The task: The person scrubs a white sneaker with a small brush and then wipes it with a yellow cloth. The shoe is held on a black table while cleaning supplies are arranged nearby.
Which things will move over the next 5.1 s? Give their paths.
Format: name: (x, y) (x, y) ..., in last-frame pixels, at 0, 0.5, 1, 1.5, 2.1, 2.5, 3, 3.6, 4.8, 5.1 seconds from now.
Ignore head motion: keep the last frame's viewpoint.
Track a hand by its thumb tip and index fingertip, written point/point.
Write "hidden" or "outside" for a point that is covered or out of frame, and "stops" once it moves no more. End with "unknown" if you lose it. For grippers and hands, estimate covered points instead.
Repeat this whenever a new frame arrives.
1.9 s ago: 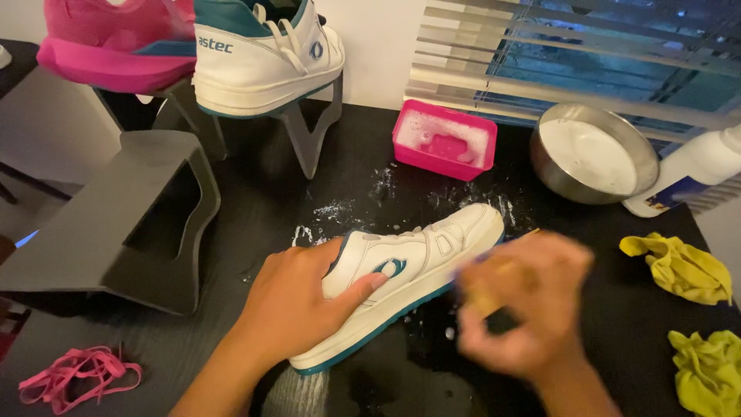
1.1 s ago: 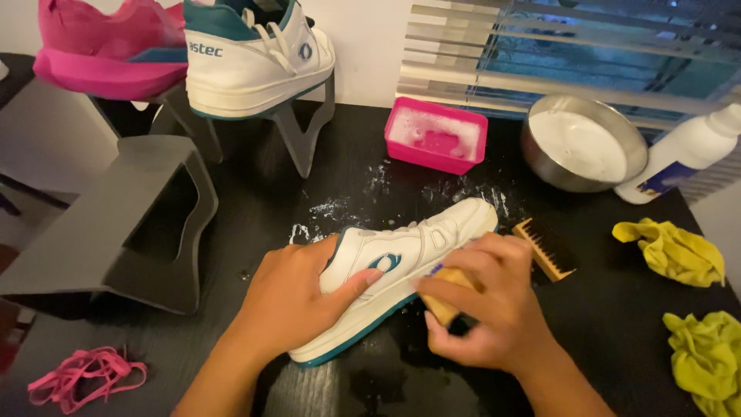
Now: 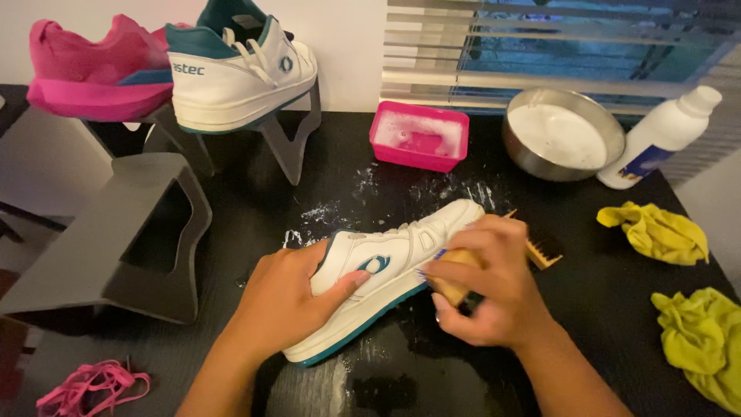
wooden brush with blue bristles: (455, 276) (479, 252) (492, 255) (457, 289) (499, 263) (487, 272) (509, 232) (445, 290) (466, 280) (463, 288)
left hand: (365, 276)/(325, 284) (365, 277)/(317, 290) (364, 279)/(308, 288) (367, 282)/(322, 289) (355, 283)/(331, 287) stops
right hand: (436, 293)/(427, 271) (465, 261)/(458, 246) (479, 257)/(472, 248) (435, 293)/(434, 273) (468, 270)/(479, 248) (457, 279)/(466, 261) (485, 231)/(495, 216) (420, 299)/(420, 284) (439, 287)/(442, 271) (435, 298)/(439, 285)

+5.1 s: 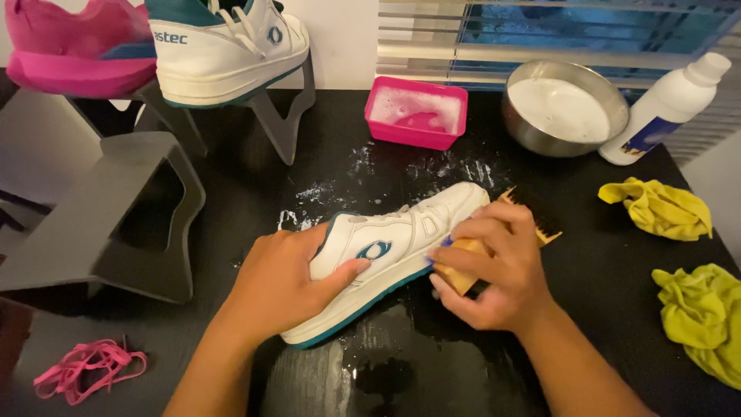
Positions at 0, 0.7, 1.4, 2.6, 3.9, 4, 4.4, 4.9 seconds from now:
white sneaker with teal sole: (382, 262) (386, 266) (385, 265) (386, 262) (389, 274) stops
wooden brush with blue bristles: (459, 264) (487, 258) (530, 219) (542, 339) (478, 292) (480, 297) (486, 288) (502, 254)
left hand: (358, 260)/(326, 267) (366, 268)/(315, 275) (366, 268)/(317, 275) (368, 268)/(328, 265) (381, 280)/(331, 281) (381, 279)/(321, 282) (381, 286)/(331, 281) (382, 288)/(327, 285)
right hand: (431, 275)/(435, 261) (460, 260)/(464, 244) (503, 216)/(508, 198) (515, 329)/(519, 311) (448, 299)/(463, 272) (447, 307)/(464, 279) (453, 291)/(473, 272) (474, 256)/(487, 239)

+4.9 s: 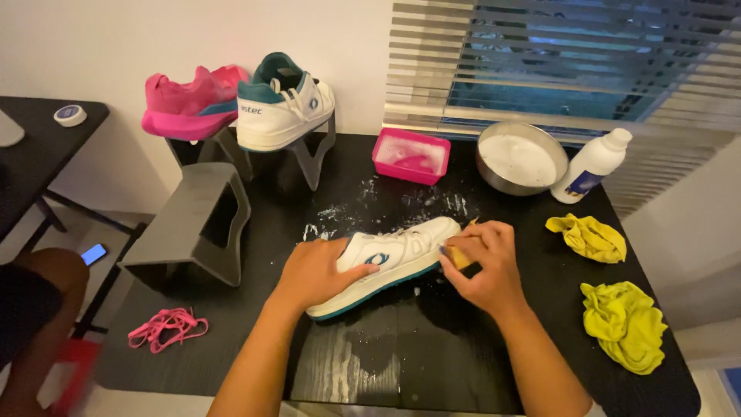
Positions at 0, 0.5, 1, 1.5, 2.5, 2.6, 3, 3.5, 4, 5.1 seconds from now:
white sneaker with teal sole: (383, 265) (379, 263) (379, 259) (378, 259) (378, 258) (378, 258) (377, 258) (378, 258) (376, 254) (375, 253)
wooden brush with blue bristles: (459, 256) (435, 273) (455, 247) (426, 268) (471, 231) (446, 256) (461, 243) (474, 225) (424, 265) (398, 273)
left hand: (376, 273)/(340, 271) (373, 264)/(339, 266) (371, 262)/(339, 261) (370, 262)/(339, 262) (369, 258)/(341, 259) (370, 260)/(341, 262) (368, 260)/(336, 264) (369, 258)/(341, 257) (368, 255)/(339, 259) (367, 252)/(338, 258)
right hand: (440, 257)/(449, 246) (413, 277)/(420, 263) (434, 246)/(443, 235) (407, 272)/(410, 263) (453, 226)/(455, 220) (427, 257)/(430, 248) (444, 240)/(446, 232) (457, 219)/(459, 211) (407, 257)/(408, 252) (374, 265)/(391, 286)

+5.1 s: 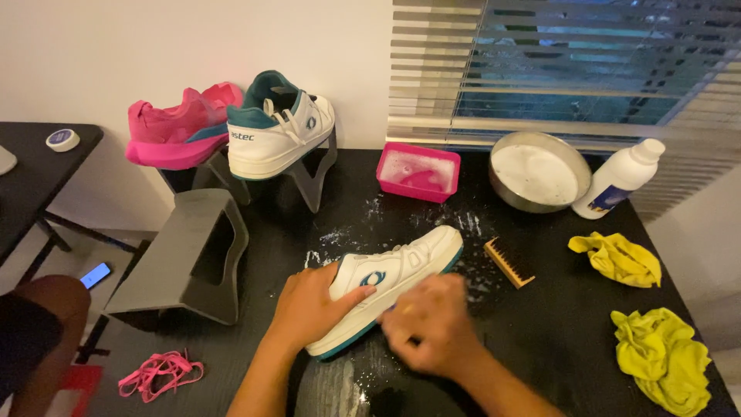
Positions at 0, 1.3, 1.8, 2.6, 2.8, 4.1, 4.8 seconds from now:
white sneaker with teal sole: (381, 288) (381, 290) (381, 289) (379, 286) (378, 289) (373, 285) (365, 292)
wooden brush with blue bristles: (406, 323) (430, 290) (397, 330) (448, 278) (417, 316) (436, 291) (431, 294)
left hand: (372, 290)/(340, 294) (373, 291)/(340, 297) (373, 290)/(338, 295) (371, 287)/(338, 294) (370, 290)/(340, 290) (362, 287)/(326, 279) (541, 269)/(484, 211)
right hand: (379, 314)/(399, 338) (408, 279)/(407, 276) (382, 325)/(373, 333) (425, 266)/(430, 262) (394, 316)/(394, 307) (418, 296)/(409, 265) (416, 300)/(407, 262)

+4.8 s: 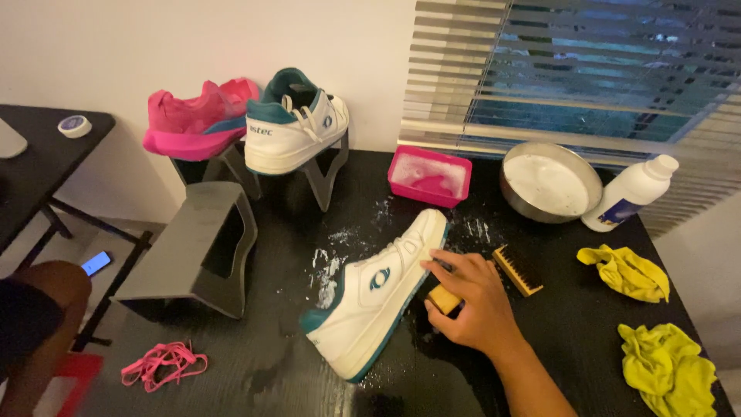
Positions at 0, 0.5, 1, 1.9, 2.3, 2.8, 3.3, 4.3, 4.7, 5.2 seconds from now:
white sneaker with teal sole: (376, 294) (376, 294) (376, 294) (383, 292) (396, 293) stops
wooden brush with blue bristles: (445, 298) (446, 294) (446, 295) (444, 298) (465, 297) (460, 294) (403, 332) (458, 289) (459, 292) (468, 301)
right hand: (429, 304)/(422, 265) (428, 303)/(425, 264) (429, 304)/(426, 265) (428, 305)/(424, 264) (445, 296)/(445, 271) (441, 282)/(446, 281) (389, 327)/(387, 324) (438, 275)/(445, 275) (439, 275)/(444, 275) (444, 295)/(449, 292)

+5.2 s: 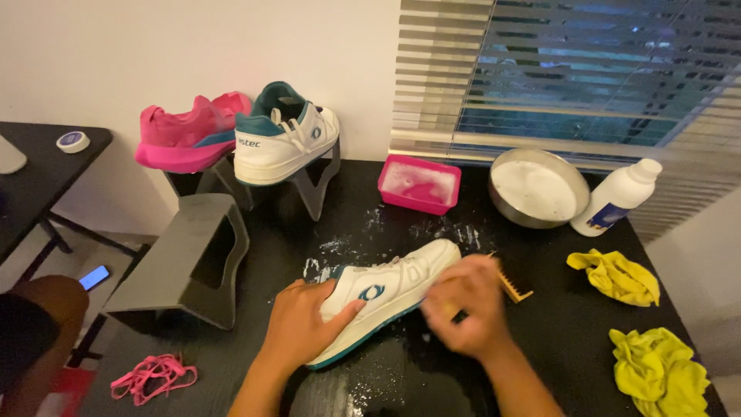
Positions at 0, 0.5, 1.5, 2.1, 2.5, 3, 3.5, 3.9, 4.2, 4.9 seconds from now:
wooden brush with blue bristles: (449, 307) (455, 297) (482, 270) (480, 267) (425, 318) (421, 311) (373, 334) (392, 322) (377, 332) (390, 322)
right hand: (425, 301)/(430, 298) (432, 291)/(438, 289) (470, 265)/(468, 262) (461, 259)/(463, 256) (404, 305)/(411, 309) (403, 298)/(403, 295) (352, 335)/(349, 336) (374, 314)/(371, 320) (369, 333)/(356, 337) (382, 319)/(368, 320)

